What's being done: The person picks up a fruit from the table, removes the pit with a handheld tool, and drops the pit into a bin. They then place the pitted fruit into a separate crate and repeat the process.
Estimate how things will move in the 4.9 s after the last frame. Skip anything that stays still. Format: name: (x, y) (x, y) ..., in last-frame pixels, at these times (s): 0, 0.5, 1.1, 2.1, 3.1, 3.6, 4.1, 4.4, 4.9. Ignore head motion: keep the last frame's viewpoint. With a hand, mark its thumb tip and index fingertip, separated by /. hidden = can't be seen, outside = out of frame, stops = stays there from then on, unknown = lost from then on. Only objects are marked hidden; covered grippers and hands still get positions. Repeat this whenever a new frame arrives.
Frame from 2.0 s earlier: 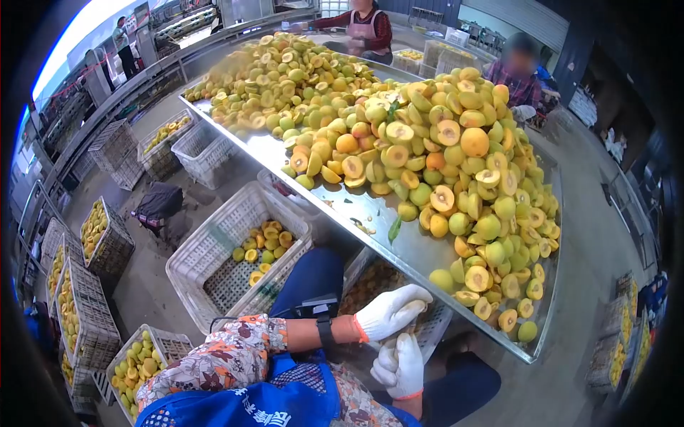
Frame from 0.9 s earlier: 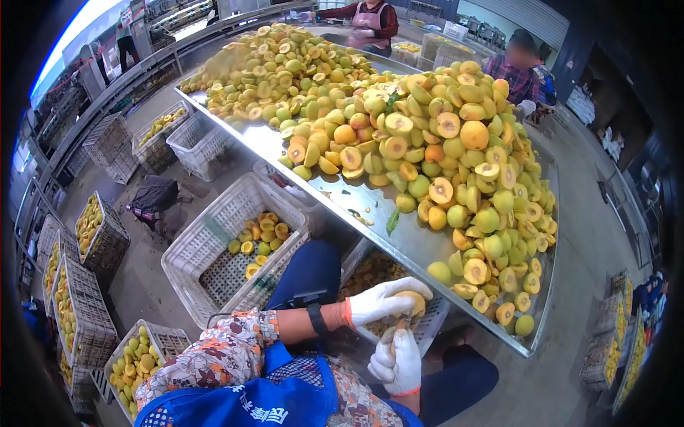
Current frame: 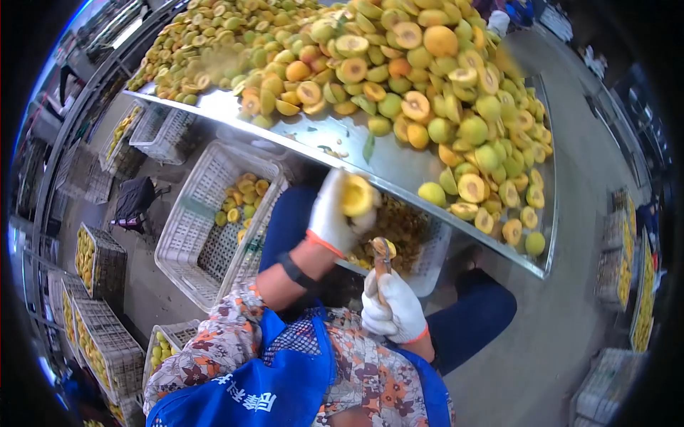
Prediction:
wooden-handled pitting tool: (382, 262) (391, 253) (413, 247) (399, 257) (408, 272) (395, 272) (367, 266) (357, 264) (370, 250)
yellow peach half: (415, 106) (415, 106) (396, 151) (407, 231) (407, 253) (410, 255) (380, 249) (329, 210) hidden
left hand: (338, 172)/(362, 182) (389, 124)/(387, 100) (407, 148)/(398, 134) (413, 209)/(412, 209) (421, 229)/(419, 235) (418, 226)/(418, 234) (390, 230)/(393, 233) (328, 185)/(337, 192) (268, 109)/(254, 104)
right hand: (388, 276)/(376, 289) (385, 268)/(380, 278) (399, 262)/(399, 263) (385, 271)/(381, 269) (400, 275)/(391, 282) (402, 272)/(388, 285) (379, 270)/(365, 288) (371, 269)/(356, 289) (377, 251)/(363, 260)

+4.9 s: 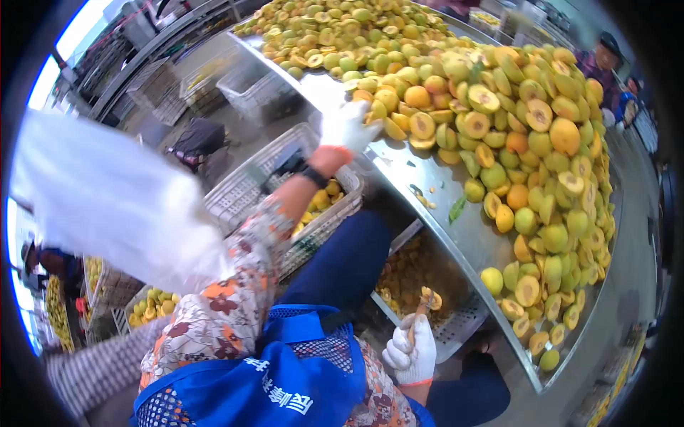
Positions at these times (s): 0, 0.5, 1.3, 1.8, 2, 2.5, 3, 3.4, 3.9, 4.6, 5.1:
wooden-handled pitting tool: (419, 315) (417, 302) (440, 304) (438, 312) (443, 315) (432, 317) (424, 320) (424, 322) (430, 318) (428, 317) (445, 327)
yellow-green peach half: hidden hidden (431, 273) (422, 280) (421, 284) (423, 290) (422, 305) (430, 311) (432, 305) (428, 301) (449, 323)
left hand: (378, 126)/(366, 113) (382, 113)/(375, 99) (409, 268)/(433, 242) (421, 245)/(448, 266) (422, 250)/(450, 271) (425, 260)/(452, 272) (427, 278)/(451, 285) (438, 292)/(453, 296) (448, 292)/(453, 296) (428, 289)/(451, 278) (449, 328)/(472, 311)
right hand: (424, 318)/(409, 322) (421, 310)/(407, 313) (424, 314)/(418, 314) (424, 324)/(420, 325) (432, 329)/(426, 329) (422, 326)/(418, 324) (405, 333)/(418, 331) (403, 336)/(419, 329) (410, 335)/(423, 321) (402, 333)/(418, 326) (431, 339)/(425, 331)

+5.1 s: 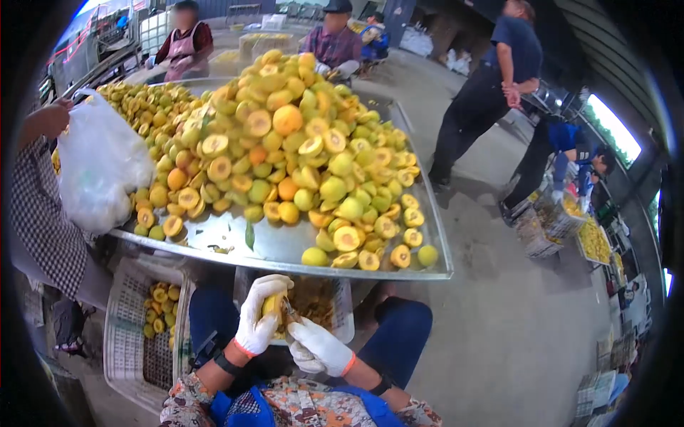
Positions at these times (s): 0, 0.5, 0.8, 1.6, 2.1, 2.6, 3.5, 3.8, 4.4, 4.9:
wooden-handled pitting tool: (291, 313) (289, 328) (280, 343) (281, 311) (263, 309) (270, 320) (279, 320) (278, 314) (277, 306) (278, 312)
yellow-green peach half: (274, 307) (274, 311) (267, 324) (279, 293) (258, 287) (267, 301) hidden hidden hidden hidden
yellow peach half: hidden hidden hidden hidden hidden hidden hidden (192, 197) (244, 284) (264, 298)
left hand: (275, 310)/(282, 287) (277, 307)/(281, 296) (269, 322)/(274, 310) (273, 285)/(285, 282) (259, 282)/(266, 275) (265, 289)/(280, 286) (173, 269)/(168, 261) (195, 201)/(186, 184) (239, 261)/(242, 261) (249, 271)/(267, 283)
right hand: (290, 328)/(283, 327) (283, 341)/(282, 342) (276, 357)/(273, 355) (282, 324)/(283, 332) (269, 308)/(263, 320) (280, 315)/(269, 329) (284, 330)/(284, 343) (280, 325)/(281, 338) (279, 321)/(279, 329) (281, 337)/(275, 327)

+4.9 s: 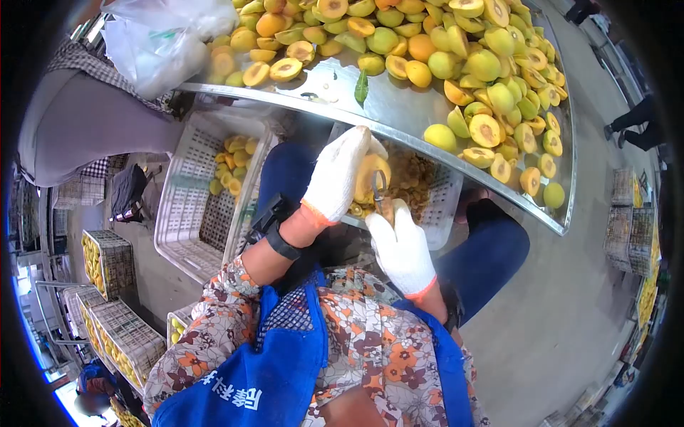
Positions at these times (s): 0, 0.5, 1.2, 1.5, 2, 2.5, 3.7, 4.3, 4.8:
yellow peach half: (371, 176) (377, 178) (387, 175) (388, 180) (283, 133) hidden hidden hidden hidden
yellow peach half: (285, 69) (285, 69) (285, 69) (285, 69) (285, 69) (293, 68) (384, 186) hidden hidden
left hand: (360, 133)/(380, 156) (380, 138)/(385, 171) (384, 155)/(395, 164) (386, 154)/(396, 169) (287, 111)/(292, 117) (296, 67)/(284, 52) (385, 169)/(381, 171) (400, 196)/(395, 186) (408, 188)/(403, 179)
right hand: (374, 233)/(371, 217) (367, 229)/(372, 217) (379, 211)/(372, 216) (387, 210)/(371, 225) (385, 216)/(375, 233) (377, 209)/(373, 223) (362, 248)/(368, 210) (362, 258)/(375, 218) (374, 258)/(383, 218)

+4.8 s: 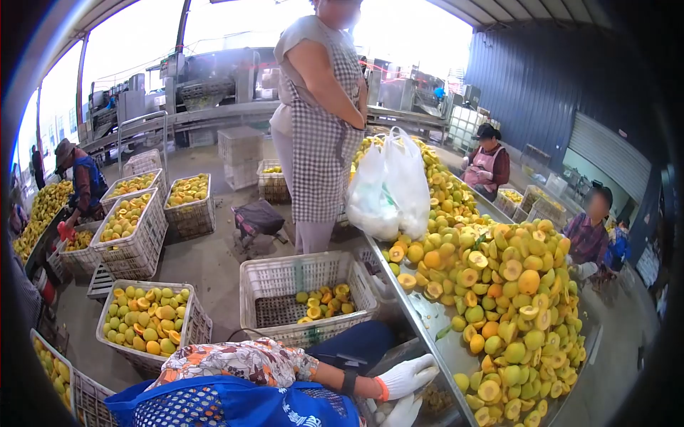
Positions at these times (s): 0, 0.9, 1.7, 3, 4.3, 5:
wooden-handled pitting tool: hidden (410, 386) (408, 381) (411, 383) (429, 373) (422, 379)
left hand: (436, 374)/(434, 372) (432, 370)/(426, 378) (433, 364)/(430, 376) (471, 278)/(477, 267) (420, 345)/(427, 354) (419, 360)/(427, 364)
right hand: (389, 396)/(405, 388) (405, 388)/(395, 395) (413, 386)/(399, 385) (404, 390)/(395, 395) (417, 380)/(410, 383) (417, 383)/(408, 387)

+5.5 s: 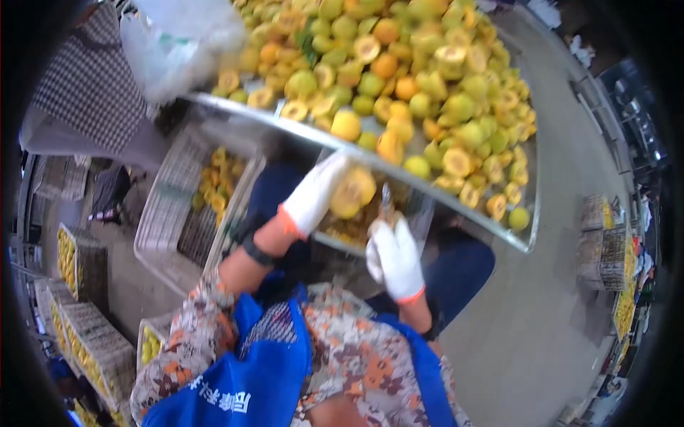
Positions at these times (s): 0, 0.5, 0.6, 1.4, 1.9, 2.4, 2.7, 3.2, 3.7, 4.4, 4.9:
wooden-handled pitting tool: (386, 205) (365, 219) (366, 218) (372, 225) (367, 230) (370, 229) (360, 227) (377, 214) (385, 210) (373, 207) (368, 213)
yellow peach half: (353, 190) (360, 199) (366, 196) (377, 200) (375, 205) (378, 203) (368, 207) hidden hidden hidden hidden
yellow peach half: (345, 125) (345, 125) (345, 125) (345, 125) (345, 125) (345, 125) (345, 125) (345, 125) (357, 113) (362, 189) (362, 191)
left hand: (343, 161)/(362, 170) (350, 160)/(369, 183) (356, 166)/(368, 184) (377, 196)/(381, 191) (375, 188)/(377, 197) (376, 179)/(387, 190) (374, 176)/(384, 204) (284, 128)/(280, 99) (356, 122)/(357, 101) (339, 164)/(359, 165) (350, 178)/(363, 172)
right hand: (376, 227)/(375, 227) (355, 235)/(369, 228) (355, 235)/(370, 229) (360, 243)/(360, 239) (367, 236)/(362, 251) (378, 227)/(365, 240) (372, 231)/(359, 248) (378, 226)/(371, 237) (382, 225)/(373, 236) (361, 236)/(359, 226) (354, 234)/(354, 220)

